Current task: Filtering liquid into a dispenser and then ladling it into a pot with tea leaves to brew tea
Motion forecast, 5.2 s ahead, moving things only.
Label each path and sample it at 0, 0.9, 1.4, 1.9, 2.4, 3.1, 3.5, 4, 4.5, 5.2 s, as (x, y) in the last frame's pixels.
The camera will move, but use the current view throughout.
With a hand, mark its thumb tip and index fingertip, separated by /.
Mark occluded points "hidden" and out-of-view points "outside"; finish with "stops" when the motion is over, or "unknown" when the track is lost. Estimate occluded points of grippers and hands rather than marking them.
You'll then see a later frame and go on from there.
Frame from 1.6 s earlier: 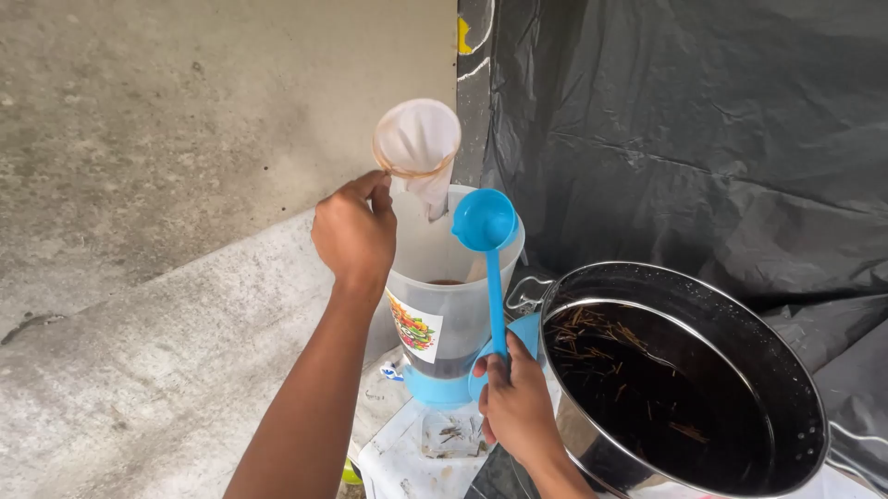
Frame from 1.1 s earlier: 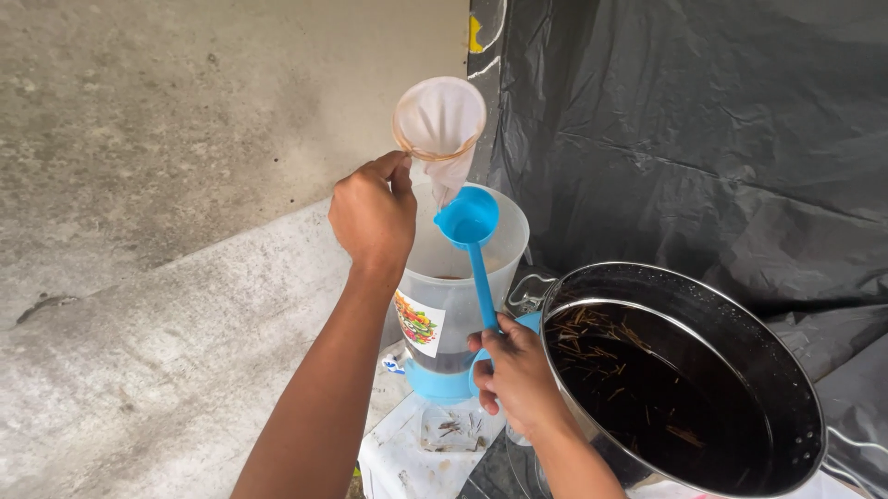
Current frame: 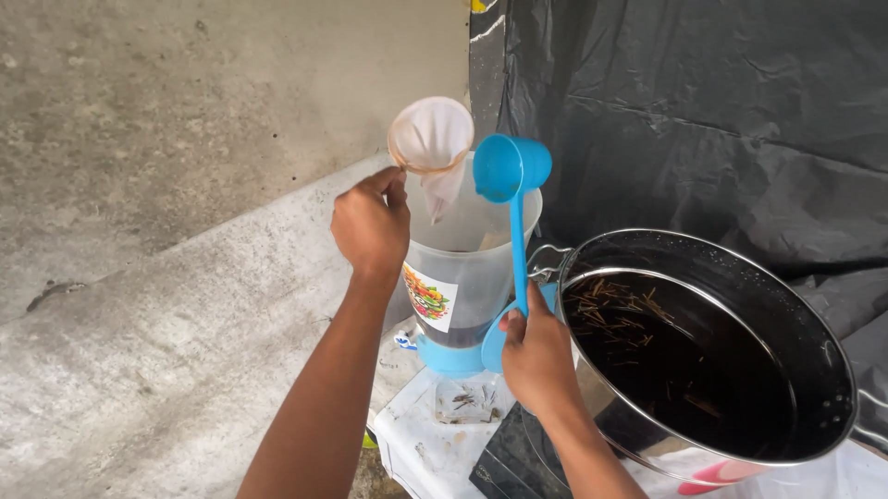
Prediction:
white cloth tea strainer: (431, 144) (410, 177) (415, 180) (419, 148) (433, 157) (436, 94) (418, 120) (380, 214) (442, 368) (458, 403)
blue plastic ladle: (516, 212) (447, 241) (449, 244) (470, 217) (500, 196) (473, 223) (465, 220) (480, 308) (487, 424) (478, 440)
left hand: (392, 184)/(401, 172) (377, 212)/(383, 202) (380, 214)/(388, 205) (383, 192)/(389, 179) (394, 194)/(403, 183) (383, 136)/(398, 137) (367, 168)/(377, 151) (314, 274)/(314, 260) (400, 404)/(407, 388) (431, 431)/(433, 423)
right hand: (517, 316)/(518, 281) (486, 297)/(491, 289) (492, 289)/(499, 277) (505, 279)/(511, 267) (521, 282)/(516, 264) (506, 294)/(507, 317) (517, 313)/(493, 314) (567, 454)/(555, 401) outside/(520, 489) (493, 497)/outside

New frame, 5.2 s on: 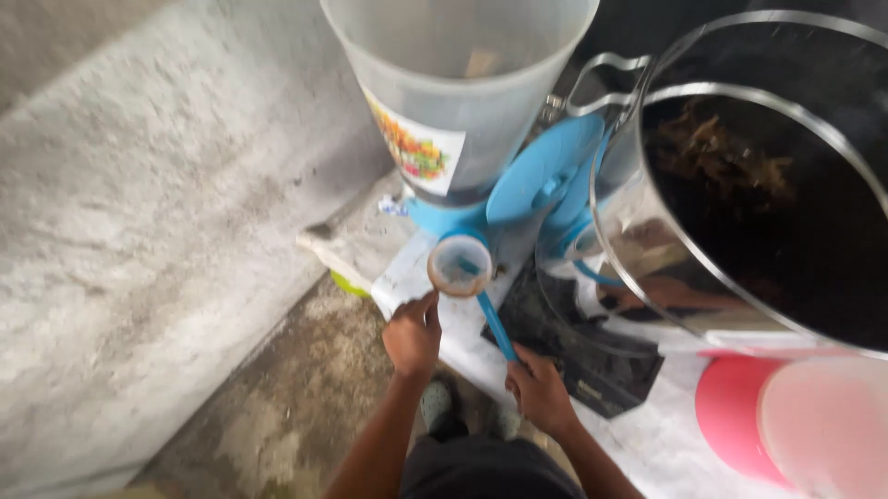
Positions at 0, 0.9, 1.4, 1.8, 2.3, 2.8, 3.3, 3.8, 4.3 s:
white cloth tea strainer: (459, 268) (443, 256) (440, 257) (431, 267) (440, 270) (442, 264) (443, 260) (445, 281) (441, 250)
blue plastic ladle: (487, 305) (476, 289) (490, 284) (490, 276) (500, 267) (515, 262) (505, 255) (475, 270) (463, 217)
left hand: (433, 299)/(434, 291) (422, 297)/(423, 287) (421, 299)/(418, 291) (412, 312)/(409, 300) (417, 313)/(414, 301) (419, 305)/(416, 292) (421, 296)/(421, 286) (423, 294)/(428, 284) (406, 283)/(409, 271)
right hand: (507, 357)/(498, 372) (508, 341)/(504, 319) (539, 366)/(527, 316) (557, 381)/(536, 328) (579, 377)/(555, 325) (568, 384)/(568, 340) (552, 388)/(559, 342) (566, 388)/(551, 345) (645, 383)/(595, 301)

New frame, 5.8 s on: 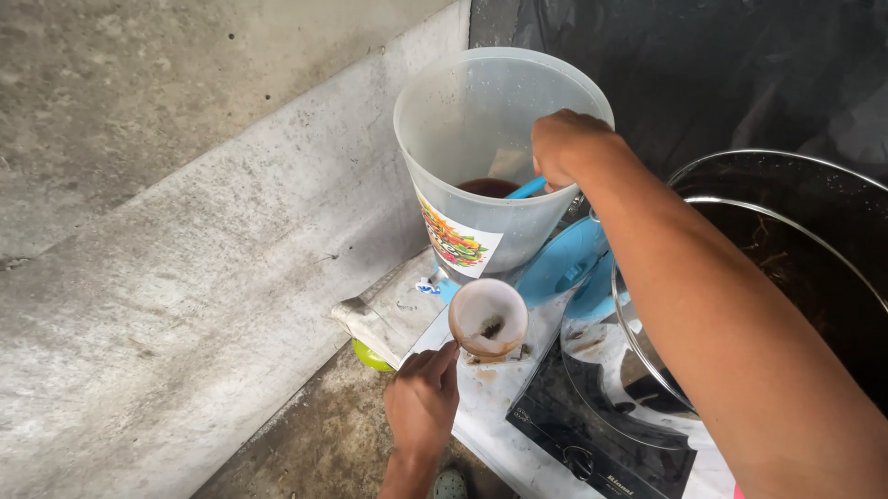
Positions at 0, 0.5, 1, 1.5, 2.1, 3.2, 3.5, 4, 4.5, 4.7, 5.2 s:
white cloth tea strainer: (487, 320) (488, 326) (482, 334) (477, 330) (467, 304) (475, 325) (465, 337) (470, 336) (490, 338) (495, 334) (499, 343)
blue plastic ladle: (523, 190) (519, 196) (516, 203) (513, 210) stops
left hand: (450, 356)/(458, 344) (456, 360)/(461, 347) (452, 369)/(455, 357) (447, 362)/(450, 356) (444, 344)/(445, 334) (444, 365)/(448, 353) (442, 371)/(450, 364) (449, 363)/(459, 368) (486, 372)/(495, 376) (489, 370)/(498, 376) (494, 384)/(500, 391)
right hand: (555, 192)/(544, 180) (512, 181)/(526, 167) (510, 149)/(556, 190) (520, 313)/(514, 295) (485, 260)/(487, 222) (514, 361)/(517, 334) (519, 373)/(513, 362) (510, 354)/(513, 345) (504, 349)/(504, 338) (495, 361)/(497, 343) (518, 368)/(514, 375)

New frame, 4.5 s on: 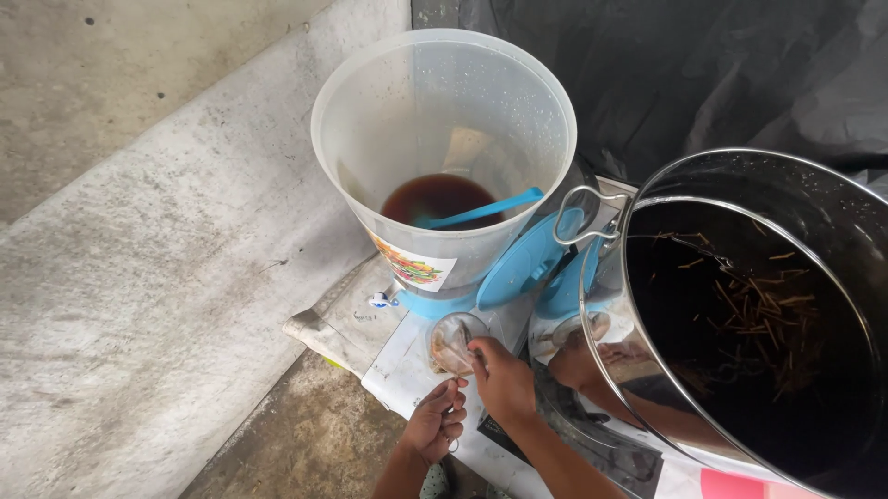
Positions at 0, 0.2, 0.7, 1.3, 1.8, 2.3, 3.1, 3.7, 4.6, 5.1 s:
white cloth tea strainer: (457, 345) (462, 340) (467, 347) (467, 347) (461, 344) (467, 348) (458, 336) (449, 346) (431, 355) (432, 344)
left hand: (455, 380)/(465, 382) (458, 379)/(467, 383) (464, 394)/(471, 400) (463, 390)/(470, 401) (455, 380)/(467, 390) (459, 388)/(468, 396) (433, 360)/(441, 374) (433, 353)/(432, 365) (414, 361)/(408, 379) (414, 351)/(401, 368)
right hand: (472, 358)/(471, 346) (463, 371)/(465, 349) (489, 370)/(484, 378) (469, 361)/(462, 340) (477, 355)/(489, 367) (490, 347)/(493, 363) (475, 341)/(472, 376) (481, 360)/(482, 357) (482, 326)/(479, 335) (462, 355)/(471, 362)

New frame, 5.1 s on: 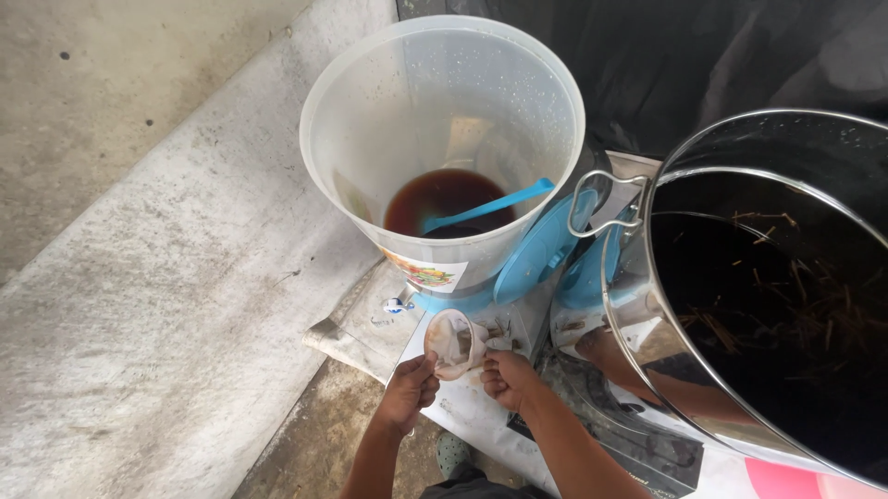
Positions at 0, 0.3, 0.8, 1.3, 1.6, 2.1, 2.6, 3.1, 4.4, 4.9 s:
white cloth tea strainer: (454, 344) (454, 346) (459, 339) (454, 342) (453, 345) (455, 343) (455, 358) (456, 348) (468, 357) (460, 363)
left hand: (436, 354)/(425, 373) (439, 357)/(424, 377) (443, 352)/(425, 376) (431, 355)/(413, 379) (432, 357)/(413, 378) (435, 353)/(419, 377) (436, 362)/(420, 388) (433, 356)/(418, 379) (448, 364)/(437, 391) (437, 368)/(425, 394)
right hand: (486, 351)/(495, 358) (484, 345)/(482, 349) (481, 340)/(480, 344) (494, 339)/(493, 337) (498, 339)/(494, 333) (510, 329)/(504, 319) (498, 332)/(493, 330) (500, 342)/(494, 339) (490, 321)/(487, 332) (495, 345)/(486, 335)

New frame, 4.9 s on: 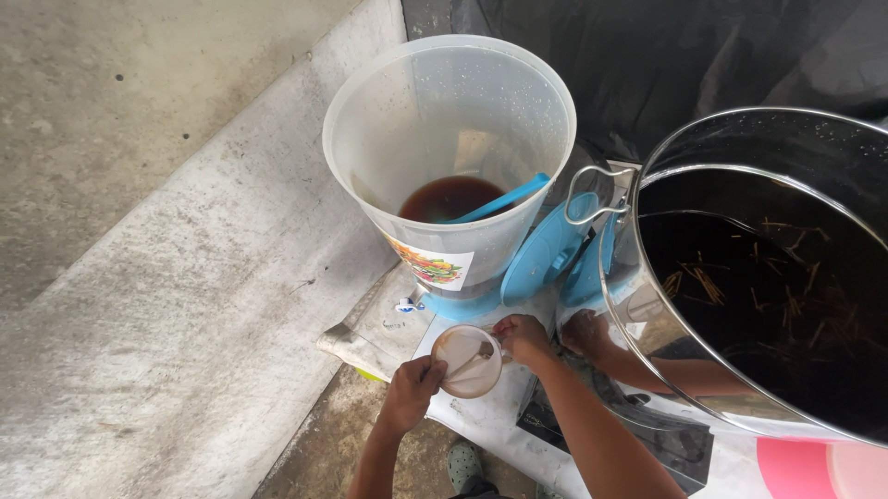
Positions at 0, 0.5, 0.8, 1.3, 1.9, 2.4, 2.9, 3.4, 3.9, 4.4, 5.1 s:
white cloth tea strainer: (466, 360) (473, 362) (483, 357) (486, 349) (481, 354) (480, 347) (473, 348) (466, 343) (470, 342) (475, 346) (482, 354)
left hand: (444, 363)/(432, 388) (451, 366)/(449, 375) (461, 360)/(454, 378) (465, 353)/(462, 369) (458, 355)/(452, 376) (456, 350)/(457, 368) (451, 351)/(439, 377) (443, 348)/(435, 374) (447, 346)/(441, 374) (450, 350)/(440, 374) (460, 353)/(452, 365)
right hand: (501, 345)/(492, 335) (504, 325)/(501, 326) (508, 337)/(511, 340) (512, 325)/(513, 336) (506, 332)/(515, 347) (510, 315)/(511, 312) (503, 345)/(496, 344) (511, 334)/(511, 335) (502, 340)/(509, 334) (526, 346)/(520, 331) (503, 334)/(504, 323)

